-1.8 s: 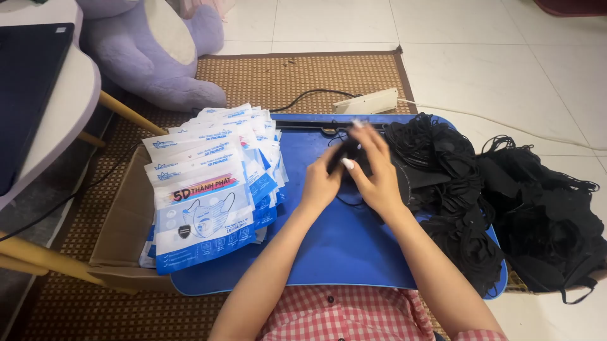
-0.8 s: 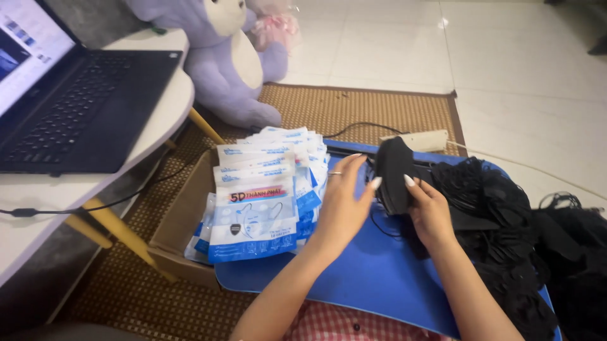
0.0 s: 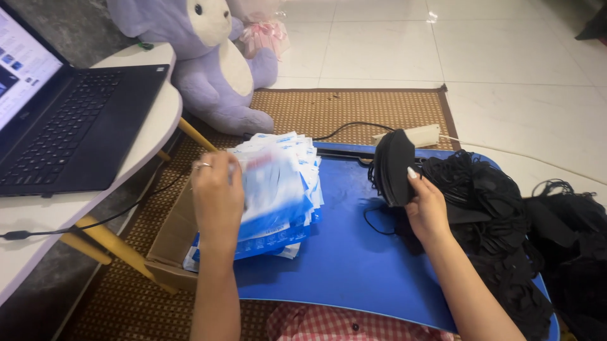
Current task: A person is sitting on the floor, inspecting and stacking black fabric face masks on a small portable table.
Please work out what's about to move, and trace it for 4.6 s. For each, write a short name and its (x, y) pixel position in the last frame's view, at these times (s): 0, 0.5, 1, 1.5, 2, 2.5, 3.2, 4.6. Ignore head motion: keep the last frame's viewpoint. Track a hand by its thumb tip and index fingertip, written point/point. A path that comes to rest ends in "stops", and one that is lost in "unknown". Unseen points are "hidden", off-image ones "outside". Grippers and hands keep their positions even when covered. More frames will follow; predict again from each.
stack of black face masks: (394, 168) (431, 163) (416, 161) (375, 191) (387, 194) (388, 193) hidden hidden
blue and white plastic mask pouch: (268, 192) (363, 173) (358, 174) (352, 164) (350, 168) (351, 164) (392, 165) (360, 158)
left hand: (235, 167)/(234, 166) (376, 212)/(377, 201) (360, 201)/(361, 195) (357, 194)/(359, 190) (351, 186)/(356, 183) (364, 187)/(366, 185) (368, 183)/(352, 161) (367, 181)/(368, 173)
right hand: (406, 171)/(403, 169) (450, 164)/(441, 172) (430, 160)/(427, 166) (385, 190)/(384, 177) (395, 197)/(391, 173) (387, 193)/(388, 168) (387, 195)/(388, 180) (421, 170)/(413, 156)

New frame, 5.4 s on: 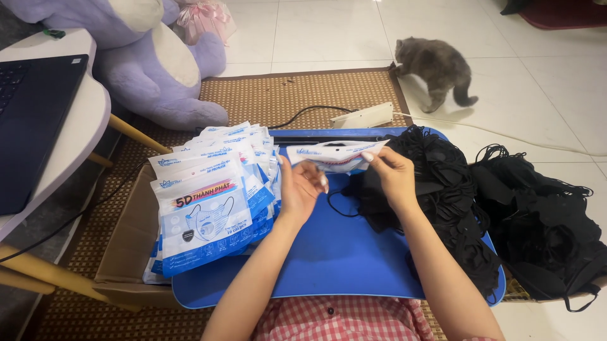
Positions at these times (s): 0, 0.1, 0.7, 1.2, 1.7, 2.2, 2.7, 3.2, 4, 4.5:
blue and white plastic mask pouch: (336, 156) (343, 152) (342, 159) (338, 155) (57, 152) (153, 242) stops
stack of black face masks: hidden hidden hidden hidden hidden hidden (370, 164) (363, 167) (315, 152) (341, 164)
left hand: (277, 156)/(311, 171) (294, 157)/(313, 162) (327, 167)/(325, 168) (339, 175)/(330, 168) (84, 187)/(52, 194) (128, 234)/(111, 245) (300, 161)/(307, 143) (331, 170)/(337, 158) (300, 159)/(302, 159) (318, 161)/(317, 147)
right hand: (363, 156)/(363, 158) (372, 151)/(370, 153) (357, 158)/(361, 139) (369, 156)/(369, 147) (390, 152)/(387, 137) (399, 149)/(394, 135) (363, 172)/(372, 153) (369, 162)/(378, 154) (367, 155)/(373, 144) (360, 159)/(360, 151)

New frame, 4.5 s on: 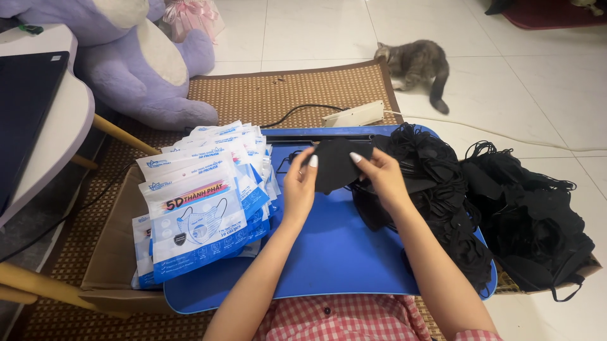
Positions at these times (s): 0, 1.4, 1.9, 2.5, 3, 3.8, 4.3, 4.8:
stack of black face masks: (337, 164) (309, 158) (329, 158) (276, 146) (275, 146) (301, 156) (305, 158) (308, 159)
single black face mask: hidden hidden hidden (320, 165) (337, 155) (332, 141) hidden hidden
left hand: (314, 161)/(313, 147) (295, 153)/(292, 151) (328, 157)/(322, 153) (274, 158)/(278, 157) (275, 159)/(280, 160) (299, 162)/(293, 152) (300, 159)/(296, 159) (303, 159)/(297, 160)
right hand: (355, 159)/(355, 151) (384, 145)/(385, 130) (355, 155)/(355, 138) (325, 199)/(320, 175) (349, 165)/(347, 155) (347, 164)/(351, 166) (364, 156)/(367, 141) (391, 163)/(393, 152)

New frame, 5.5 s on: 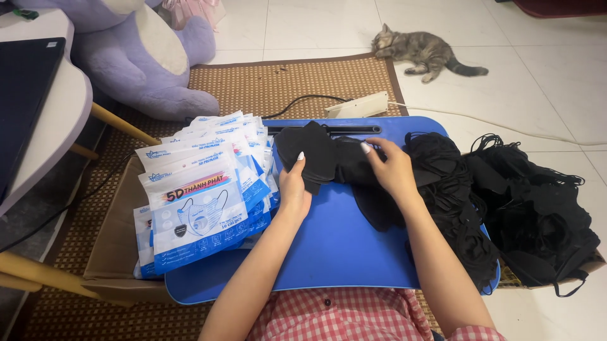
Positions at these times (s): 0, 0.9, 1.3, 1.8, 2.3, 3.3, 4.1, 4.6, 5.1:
stack of black face masks: (306, 153) (300, 152) (299, 151) (314, 154) (325, 147) (295, 144) (294, 144) (295, 144) (310, 144)
loose bundle of black face masks: (357, 161) (353, 150) (353, 150) (353, 150) (353, 150) (346, 150) (353, 153) stops
left hand: (301, 154)/(295, 154) (294, 152)/(286, 155) (295, 149)/(286, 153) (310, 153)/(308, 150) (313, 152)/(322, 142) (290, 148)/(284, 147) (289, 147)/(283, 149) (290, 148)/(285, 149) (298, 141)/(300, 141)
right hand: (366, 149)/(366, 140) (383, 135)/(381, 127) (407, 127)/(402, 123) (363, 152)/(356, 139) (348, 171)/(331, 152) (363, 154)/(359, 149) (377, 142)/(381, 136) (388, 145)/(381, 133) (337, 174)/(330, 163)

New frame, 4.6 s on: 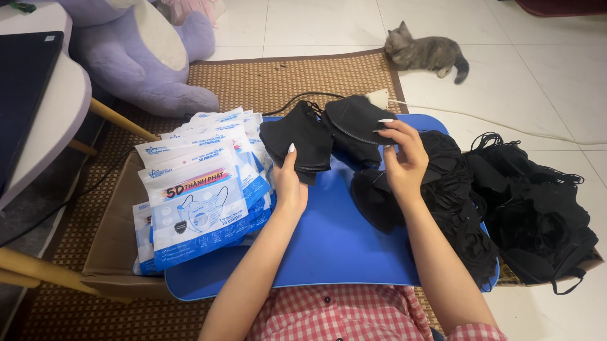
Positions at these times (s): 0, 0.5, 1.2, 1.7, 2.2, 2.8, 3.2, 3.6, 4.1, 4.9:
stack of black face masks: (296, 140) (311, 140) (327, 142) (338, 155) (311, 141) (337, 140) (327, 161) (331, 174) (331, 171) (341, 149)
left hand: (291, 144)/(285, 145) (299, 137)/(301, 137) (322, 149)/(319, 134) (337, 182)/(331, 144) (311, 146)/(304, 146) (314, 153)/(300, 131) (297, 161)/(304, 147) (307, 166)/(316, 147) (305, 167)/(314, 151) (303, 160)/(294, 135)
right hand: (388, 142)/(382, 130) (338, 171)/(331, 159) (364, 145)/(359, 139) (326, 173)/(337, 144) (362, 142)/(388, 127) (346, 156)/(346, 157) (341, 182)/(337, 156) (332, 173)/(334, 146) (330, 170)/(333, 150) (353, 164)/(348, 158)

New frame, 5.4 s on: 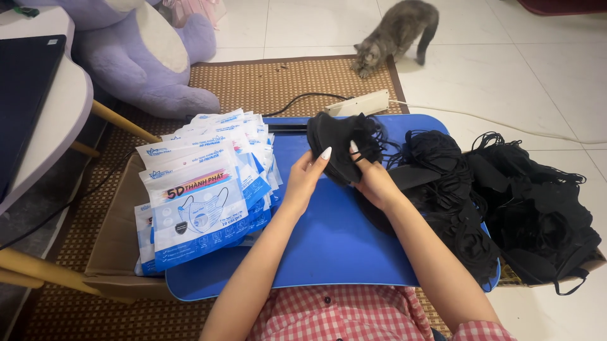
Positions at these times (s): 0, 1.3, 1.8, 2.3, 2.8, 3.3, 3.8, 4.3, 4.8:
stack of black face masks: (341, 146) (318, 139) (316, 141) (318, 141) (320, 139) stops
left hand: (331, 151)/(328, 146) (318, 146)/(319, 141) (313, 146)/(315, 139) (307, 144)/(313, 141) (307, 148)/(318, 140) (304, 148)/(315, 139) (306, 149)/(320, 139) (316, 153)/(324, 141) (312, 150)/(321, 140)
right hand: (349, 145)/(348, 152) (329, 171)/(336, 134) (341, 162)/(337, 139) (347, 161)/(337, 141) (327, 173)/(338, 133) (357, 158)/(345, 134) (335, 165)/(344, 131) (328, 172)/(345, 129) (357, 156)/(348, 127)

